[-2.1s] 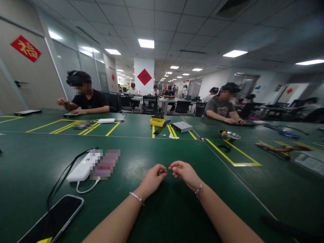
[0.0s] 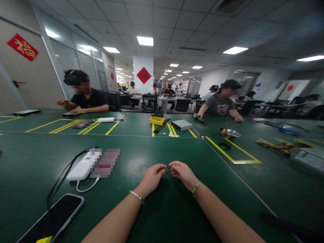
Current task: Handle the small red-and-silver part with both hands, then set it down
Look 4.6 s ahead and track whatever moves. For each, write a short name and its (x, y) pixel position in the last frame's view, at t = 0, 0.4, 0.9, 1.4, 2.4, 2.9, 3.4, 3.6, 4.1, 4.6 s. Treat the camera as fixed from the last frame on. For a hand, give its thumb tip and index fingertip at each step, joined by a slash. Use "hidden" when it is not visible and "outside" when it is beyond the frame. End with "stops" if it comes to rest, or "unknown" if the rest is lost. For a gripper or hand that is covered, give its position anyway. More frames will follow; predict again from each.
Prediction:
small red plastic part: (170, 166) (168, 168) (167, 166) (166, 164) (163, 163) (164, 164) (165, 166) (168, 166) (212, 163) hidden
left hand: (164, 171)/(168, 169) (163, 174)/(164, 170) (165, 172)/(164, 170) (164, 169)/(163, 169) (162, 168)/(160, 168) (162, 168)/(161, 168) (164, 170)/(162, 170) (165, 171)/(163, 167) (160, 172)/(159, 169) (160, 172)/(160, 168)
right hand: (171, 167)/(170, 166) (169, 166)/(169, 166) (169, 164)/(168, 164) (165, 165)/(164, 163) (165, 164)/(161, 162) (166, 164)/(162, 163) (165, 167)/(163, 165) (170, 164)/(168, 162) (214, 161)/(212, 161) unknown

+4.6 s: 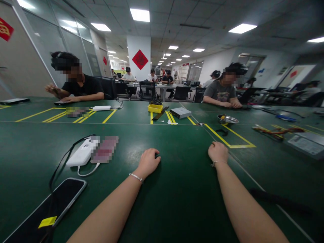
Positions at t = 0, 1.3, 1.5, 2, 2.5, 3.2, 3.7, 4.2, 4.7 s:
small red plastic part: hidden hidden hidden (215, 151) (204, 149) (192, 147) (168, 154) (168, 152) (166, 152)
left hand: (160, 157)/(160, 154) (159, 158)/(161, 155) (160, 158)/(161, 155) (165, 156)/(166, 155) (163, 153)/(164, 153) (164, 154)/(164, 152) (165, 155)/(166, 154) (166, 160)/(166, 155) (165, 155)/(165, 153)

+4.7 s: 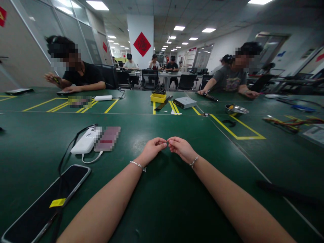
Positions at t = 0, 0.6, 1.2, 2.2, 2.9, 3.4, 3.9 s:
small red plastic part: (169, 141) (166, 143) (164, 141) (212, 131) (216, 136) (219, 140) hidden
small silver metal part: (166, 142) (164, 143) (162, 143) hidden hidden (217, 140) hidden
left hand: (167, 145)/(167, 143) (166, 146)/(167, 145) (163, 144)/(162, 143) (162, 149)/(161, 142) (163, 149)/(163, 142) (163, 148)/(162, 137) (162, 149)/(162, 138)
right hand: (169, 141)/(169, 142) (168, 141)/(169, 142) (165, 142)/(161, 142) (213, 132)/(210, 131) (215, 133)/(212, 132) (180, 142)/(176, 136) (219, 142)/(215, 138)

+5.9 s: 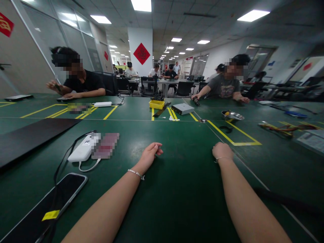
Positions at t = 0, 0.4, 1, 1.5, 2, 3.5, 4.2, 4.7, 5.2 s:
small red plastic part: hidden (176, 142) (170, 146) (169, 146) (166, 146) (193, 137) (207, 143) (219, 149) (219, 149)
small silver metal part: hidden (162, 147) (162, 147) (162, 147) (164, 148) (192, 139) (206, 143) (219, 146) hidden
left hand: (159, 146)/(162, 146) (162, 150)/(162, 145) (164, 150)/(164, 146) (162, 148)/(163, 146) (164, 151)/(165, 149) (162, 154)/(161, 146) (161, 157)/(161, 150) stops

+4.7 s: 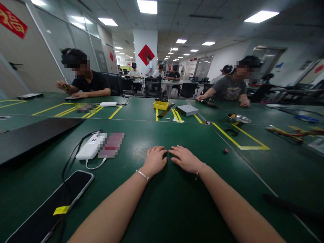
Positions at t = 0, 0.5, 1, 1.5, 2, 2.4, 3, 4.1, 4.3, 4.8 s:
small red plastic part: (226, 151) (226, 151) (226, 151) (226, 151) (210, 150) (195, 150) (176, 149) (173, 149) stops
small silver metal part: (226, 150) hidden hidden hidden hidden (165, 146) (168, 148) stops
left hand: (166, 158)/(168, 152) (167, 158)/(168, 152) (167, 158)/(168, 152) (170, 153)/(170, 150) (167, 150)/(169, 148) (165, 148)/(166, 148) (168, 152)/(166, 149) stops
right hand: (175, 158)/(172, 150) (227, 153)/(222, 149) (222, 148)/(219, 147) (178, 152)/(175, 150) (207, 144)/(211, 138) (221, 152)/(221, 152) (175, 151)/(175, 149) (172, 149)/(171, 148) (172, 147)/(169, 147) (170, 149)/(168, 148)

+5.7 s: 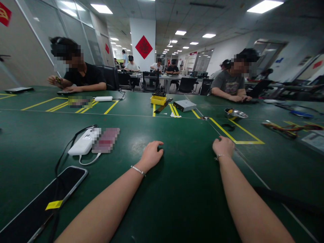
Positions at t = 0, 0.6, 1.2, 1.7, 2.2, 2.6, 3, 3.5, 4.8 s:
small red plastic part: (215, 142) (217, 145) (217, 145) (217, 145) (217, 145) (206, 145) (199, 145) (190, 144) (169, 145)
small silver metal part: (200, 144) (218, 143) hidden hidden hidden hidden hidden (163, 144) (165, 146)
right hand: (216, 139)/(216, 138) (168, 152)/(164, 146) (215, 146)/(211, 142) (211, 139)/(210, 138) (167, 151)/(161, 147) (196, 140)/(199, 135) (205, 146)/(205, 146) (191, 146)/(190, 147) (170, 142)/(170, 144)

